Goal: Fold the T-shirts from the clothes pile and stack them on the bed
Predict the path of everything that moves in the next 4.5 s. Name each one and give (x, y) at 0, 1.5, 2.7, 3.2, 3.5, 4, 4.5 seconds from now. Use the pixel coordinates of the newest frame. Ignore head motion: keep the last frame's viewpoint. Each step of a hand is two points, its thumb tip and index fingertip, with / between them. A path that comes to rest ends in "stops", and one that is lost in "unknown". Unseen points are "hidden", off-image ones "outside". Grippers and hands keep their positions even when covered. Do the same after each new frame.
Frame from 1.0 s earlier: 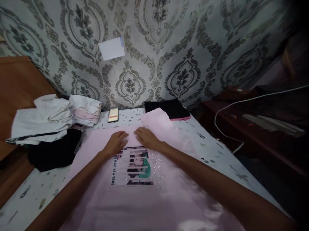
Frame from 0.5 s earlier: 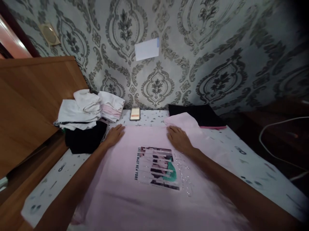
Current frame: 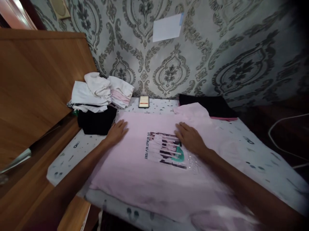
pink printed T-shirt: (169, 157) (156, 155) (161, 160) (173, 165) stops
right hand: (175, 131)/(174, 125) outside (290, 219)/(281, 207) (257, 191)/(256, 179) (185, 183)/(181, 165) (193, 141)/(189, 133) (201, 138)/(197, 133)

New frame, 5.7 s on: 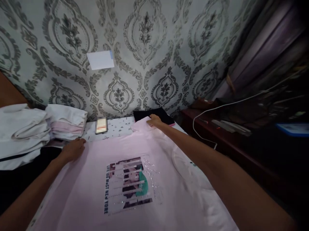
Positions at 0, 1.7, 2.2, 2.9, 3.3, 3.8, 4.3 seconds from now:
pink printed T-shirt: (133, 183) (130, 213) (137, 210) (131, 218) (132, 209) (141, 214) (144, 203)
left hand: (82, 145)/(85, 144) (58, 181)/(63, 180) (77, 179)/(84, 165) (87, 174)/(88, 163) (151, 184)/(157, 188) (158, 174)/(157, 171) (125, 181)/(125, 166)
right hand: (148, 123)/(148, 119) (176, 146)/(174, 148) (163, 149)/(161, 141) (169, 174)/(164, 159) (192, 188)/(179, 179) (185, 174)/(173, 158) (158, 149)/(157, 141)

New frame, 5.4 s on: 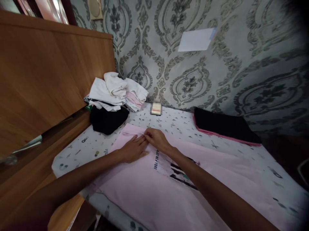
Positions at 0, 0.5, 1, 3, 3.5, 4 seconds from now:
pink printed T-shirt: (181, 180) (178, 177) (181, 177) (170, 184) (174, 171) (185, 175)
left hand: (149, 153)/(150, 141) (139, 155)/(142, 146) (137, 139)/(138, 131) unknown
right hand: (147, 136)/(144, 137) (139, 134)/(137, 135) (138, 134)/(135, 134) outside outside outside

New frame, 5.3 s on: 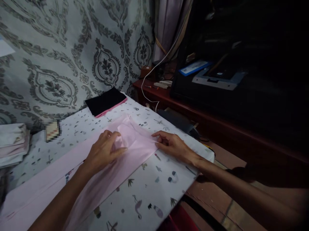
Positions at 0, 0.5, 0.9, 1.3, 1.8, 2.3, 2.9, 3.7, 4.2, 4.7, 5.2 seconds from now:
pink printed T-shirt: (89, 168) (88, 170) (91, 169) (94, 167) (91, 170) (84, 175) (80, 179) (77, 178) stops
left hand: (121, 143)/(118, 139) (108, 141)/(105, 143) (109, 139)/(105, 144) (117, 132)/(113, 136) (117, 130)/(115, 133) (73, 179)/(78, 174) outside outside/(46, 205) (25, 230)/(24, 204) (57, 193)/(51, 173) (115, 160)/(111, 143)
right hand: (156, 144)/(151, 138) (156, 143)/(151, 138) (156, 143)/(152, 138) (159, 137)/(153, 135) (160, 144)/(153, 139) (107, 155)/(102, 149) (102, 150)/(104, 146) (93, 164)/(90, 154) (95, 150)/(94, 140) (115, 139)/(113, 131) (118, 140)/(117, 131)

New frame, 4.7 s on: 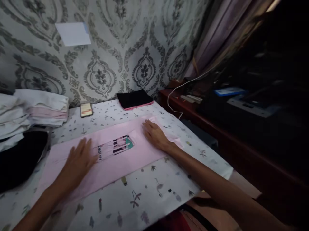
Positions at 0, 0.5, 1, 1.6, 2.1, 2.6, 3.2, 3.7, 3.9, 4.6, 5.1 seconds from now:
pink printed T-shirt: (113, 151) (113, 151) (113, 151) (113, 151) (113, 151) (109, 153) (115, 151) (130, 146) (133, 146) (137, 145) (136, 145)
left hand: (94, 157)/(91, 140) (142, 147)/(139, 133) (144, 147)/(140, 133) (88, 146)/(81, 137) (58, 149)/(61, 141) (56, 149)/(63, 145) (72, 131)/(79, 126) (115, 127)/(110, 130) (111, 131)/(110, 129) (119, 123)/(117, 125) (121, 124)/(119, 125)
right hand: (145, 131)/(142, 124) (147, 132)/(145, 126) (160, 130)/(158, 125) (119, 139)/(115, 132) (46, 197)/(46, 181) (34, 207)/(33, 204) (72, 184)/(66, 183) (118, 171)/(115, 168) (117, 165)/(113, 165) (134, 158)/(127, 154) (135, 142)/(134, 137)

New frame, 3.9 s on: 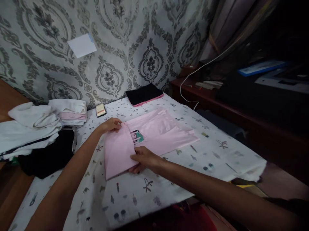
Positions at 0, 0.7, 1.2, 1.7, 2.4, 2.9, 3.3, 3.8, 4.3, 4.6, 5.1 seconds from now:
pink printed T-shirt: (142, 139) (147, 139) (147, 138) (144, 138) (145, 138) (143, 138) (142, 138) (136, 142) (142, 141) stops
left hand: (122, 127)/(122, 126) (130, 120)/(128, 122) (130, 121)/(130, 122) (122, 124)/(119, 126) (112, 129)/(114, 125) (109, 128)/(109, 126) (123, 156)/(120, 141) (106, 180)/(112, 178) (111, 189)/(126, 174) (108, 191)/(117, 176) (121, 176)/(127, 174)
right hand: (130, 157)/(126, 156) (145, 150)/(139, 147) (144, 136)/(144, 131) (133, 122)/(131, 122) (124, 128)/(120, 127) (119, 132)/(116, 131) (116, 135)/(113, 131) (126, 156)/(125, 147) (148, 157)/(143, 157) (149, 158)/(143, 159) (145, 159)/(141, 159)

